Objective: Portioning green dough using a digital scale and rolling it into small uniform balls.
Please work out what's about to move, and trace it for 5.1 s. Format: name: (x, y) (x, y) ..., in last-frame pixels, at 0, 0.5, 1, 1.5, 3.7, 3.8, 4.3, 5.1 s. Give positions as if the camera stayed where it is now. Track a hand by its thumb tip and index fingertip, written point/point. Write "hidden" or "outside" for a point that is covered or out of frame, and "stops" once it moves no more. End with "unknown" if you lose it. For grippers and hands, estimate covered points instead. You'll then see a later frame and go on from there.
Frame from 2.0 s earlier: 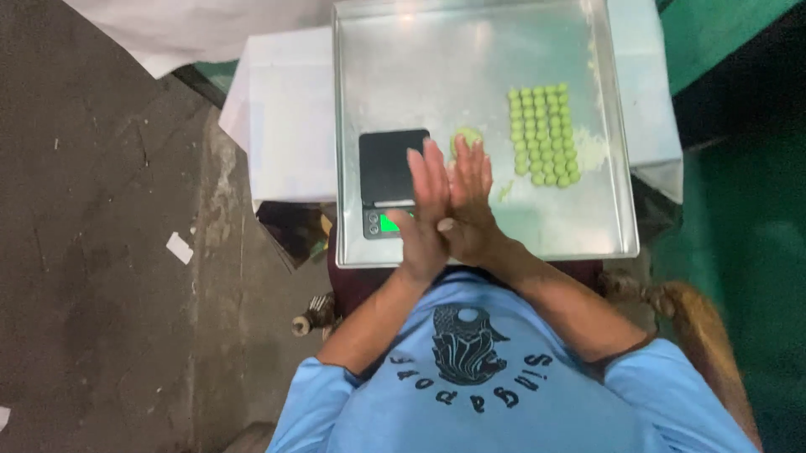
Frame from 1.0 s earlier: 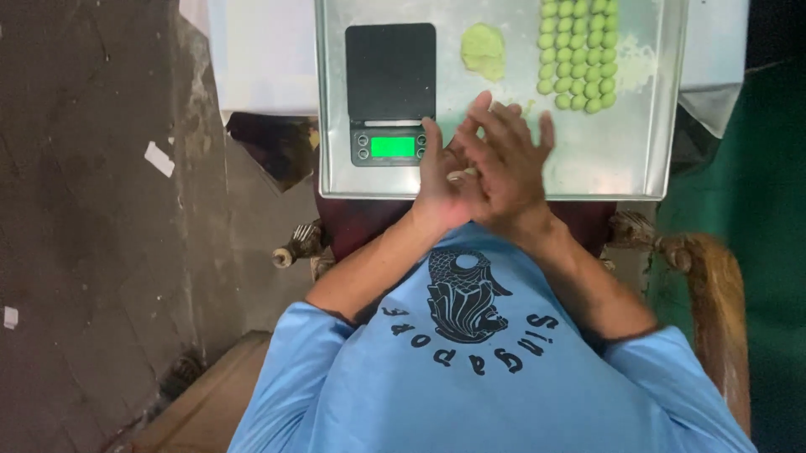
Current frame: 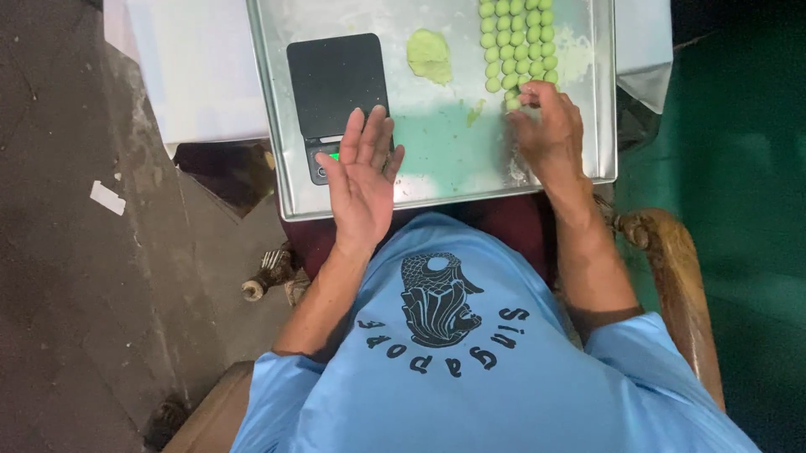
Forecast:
small green dough ball: (513, 104) (495, 100) (493, 102) hidden hidden hidden (492, 100) (492, 100)
large lump of green dough: (429, 57) (429, 57) (429, 57) (429, 57) hidden hidden (435, 93) (440, 118)
left hand: (320, 158)/(359, 113) (318, 161)/(353, 117) (318, 159)/(355, 117) (390, 165)/(400, 139) (434, 205)/(457, 190) (434, 204)/(456, 191) (437, 209)/(460, 193) (444, 206)/(453, 201)
right hand: (514, 113)/(524, 93) (502, 107)/(502, 107) (531, 115)/(500, 100) (427, 87)/(436, 41) (391, 17)/outside (391, 17)/outside (406, 92)/(418, 50) (414, 153)/(420, 108)

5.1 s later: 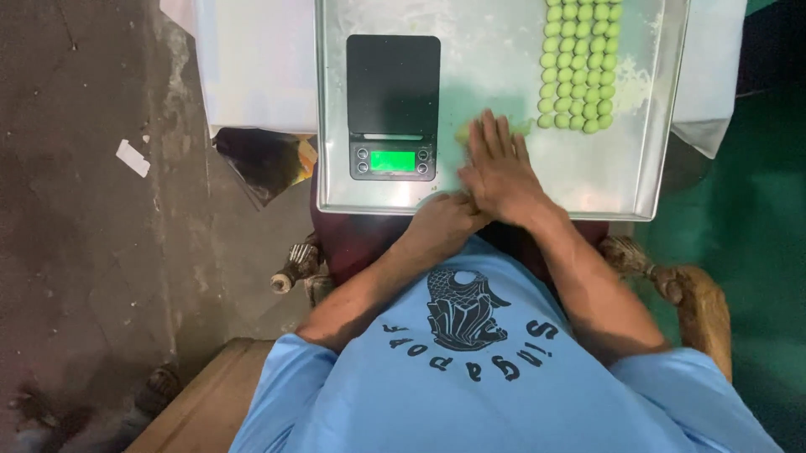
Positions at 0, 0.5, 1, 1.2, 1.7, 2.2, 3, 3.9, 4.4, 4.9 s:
large lump of green dough: (491, 132) (483, 43) (484, 128) (486, 69) (493, 101) (491, 156) (501, 148) (502, 148) (487, 150) (487, 150)
left hand: (480, 220)/(489, 217) (477, 224)/(497, 213) (472, 223)/(495, 211) (476, 223)/(500, 208) (472, 219)/(499, 206) (499, 202)/(504, 189) (505, 158)/(512, 142) (491, 144)/(497, 141) (378, 82)/(386, 70) (351, 104)/(355, 82)
right hand: (460, 163)/(473, 119) outside (457, 143)/(467, 102) (464, 23)/outside (456, 95)/(476, 51) (520, 154)/(519, 137) (521, 157)/(526, 154) (523, 154)/(527, 145) (517, 166)/(526, 152) (526, 163)/(521, 151)

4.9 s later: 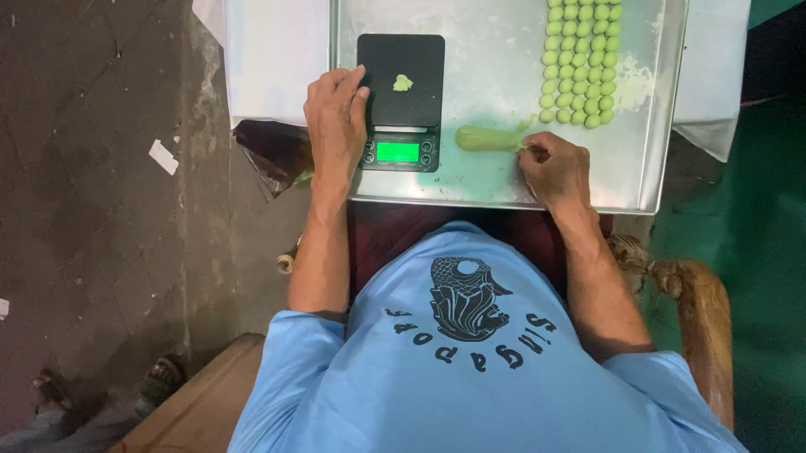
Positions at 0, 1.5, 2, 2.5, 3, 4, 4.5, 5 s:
left hand: (360, 91)/(363, 70) (444, 153)/(449, 149) (393, 84)/(390, 82) (387, 65)/(390, 76) (336, 66)/(341, 41) (405, 93)/(409, 76) (516, 169)/(521, 142) (516, 164)/(519, 141)
right hand: (528, 153)/(524, 142) (500, 183)/(504, 170) (501, 178)/(502, 171) (501, 178)/(499, 169) (501, 178)/(501, 169) (523, 152)/(532, 136) (530, 146)/(529, 134) (541, 160)/(538, 152)

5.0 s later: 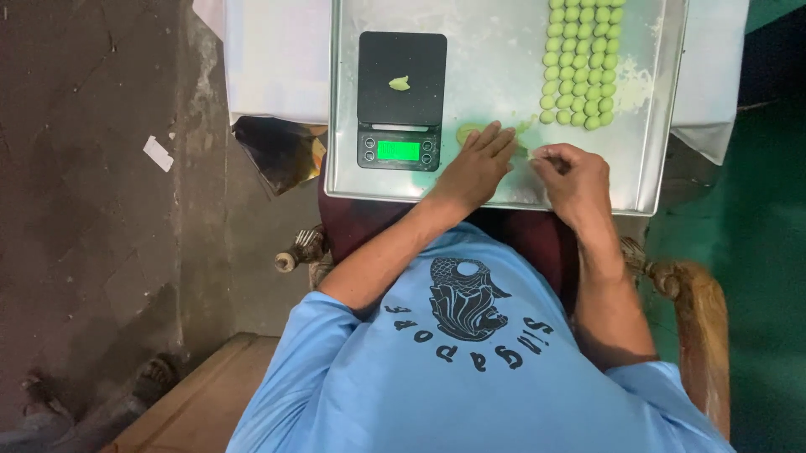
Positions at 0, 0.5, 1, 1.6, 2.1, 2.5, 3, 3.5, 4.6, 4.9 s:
small piece of green dough: (399, 84) (399, 84) (403, 82) (387, 73) (392, 76) (378, 78) stops
left hand: (514, 165)/(518, 142) (504, 155)/(514, 148) (395, 88)/(400, 81) (381, 71)/(389, 60) (391, 71)/(394, 64) (327, 64)/(330, 37) (340, 69)/(346, 44) (351, 73)/(356, 53) (354, 79)/(357, 59) (355, 81)/(357, 60)
right hand: (540, 161)/(537, 153) (518, 156)/(526, 150) (525, 155)/(527, 157) (524, 153)/(524, 154) (519, 154)/(518, 157) (517, 154)/(518, 154) (518, 153)/(518, 156) (521, 153)/(518, 155) (519, 151)/(523, 148) (531, 151)/(519, 142)

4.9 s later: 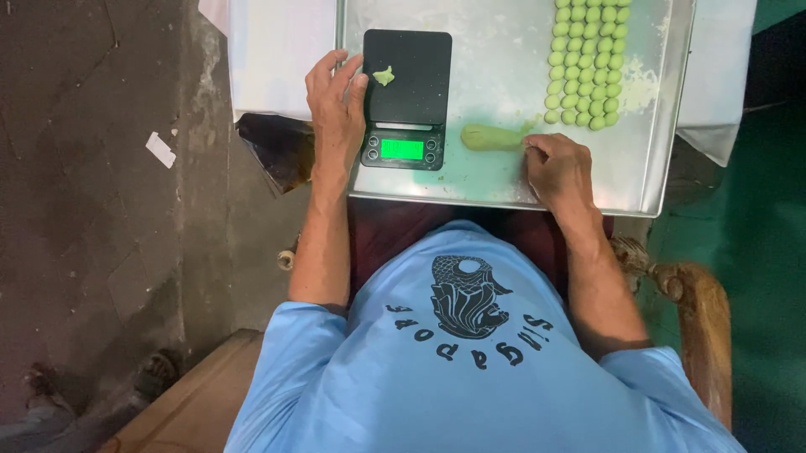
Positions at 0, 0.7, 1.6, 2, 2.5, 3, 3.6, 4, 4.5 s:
small piece of green dough: (384, 77) (384, 77) (392, 70) (404, 69) (415, 76) (415, 76) (415, 76) (415, 76) (422, 78)
left hand: (360, 78)/(362, 57) (499, 184)/(505, 162) (394, 79)/(393, 61) (396, 72)/(410, 56) (392, 71)/(396, 62) (349, 65)/(361, 65) (353, 67)/(368, 61) (374, 64)/(383, 52) (412, 72)/(414, 77)
right hand: (536, 150)/(524, 140) (509, 169)/(520, 151) (508, 161)/(508, 161) (508, 161)/(508, 160) (505, 161)/(504, 159) (511, 158)/(501, 173) (507, 157)/(503, 173) (509, 156)/(502, 168) (516, 155)/(509, 170)

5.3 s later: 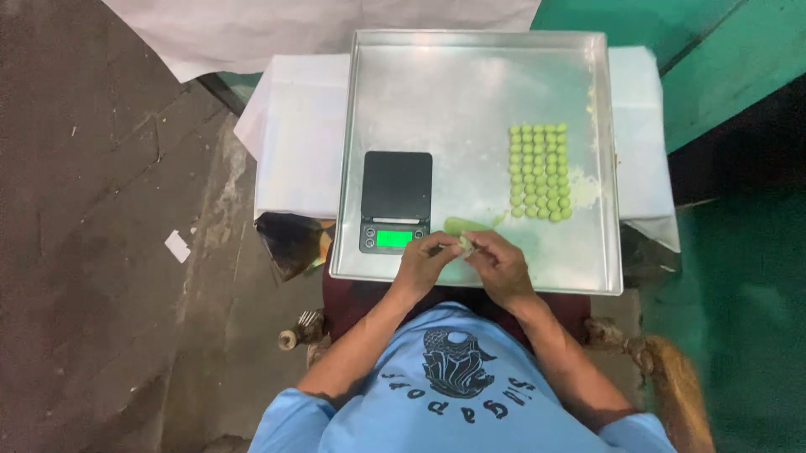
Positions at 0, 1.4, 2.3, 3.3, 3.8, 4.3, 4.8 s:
left hand: (464, 246)/(463, 241) (456, 254)/(459, 253) (453, 246)/(445, 238) (450, 244)/(448, 266) (454, 253)/(461, 244) (457, 249)/(463, 257) (447, 245)/(453, 263)
right hand: (464, 247)/(467, 235) (456, 262)/(457, 254) (454, 247)/(452, 236) (450, 258)/(457, 248) (461, 249)/(459, 248) (461, 255)/(462, 243) (460, 247)/(456, 248)

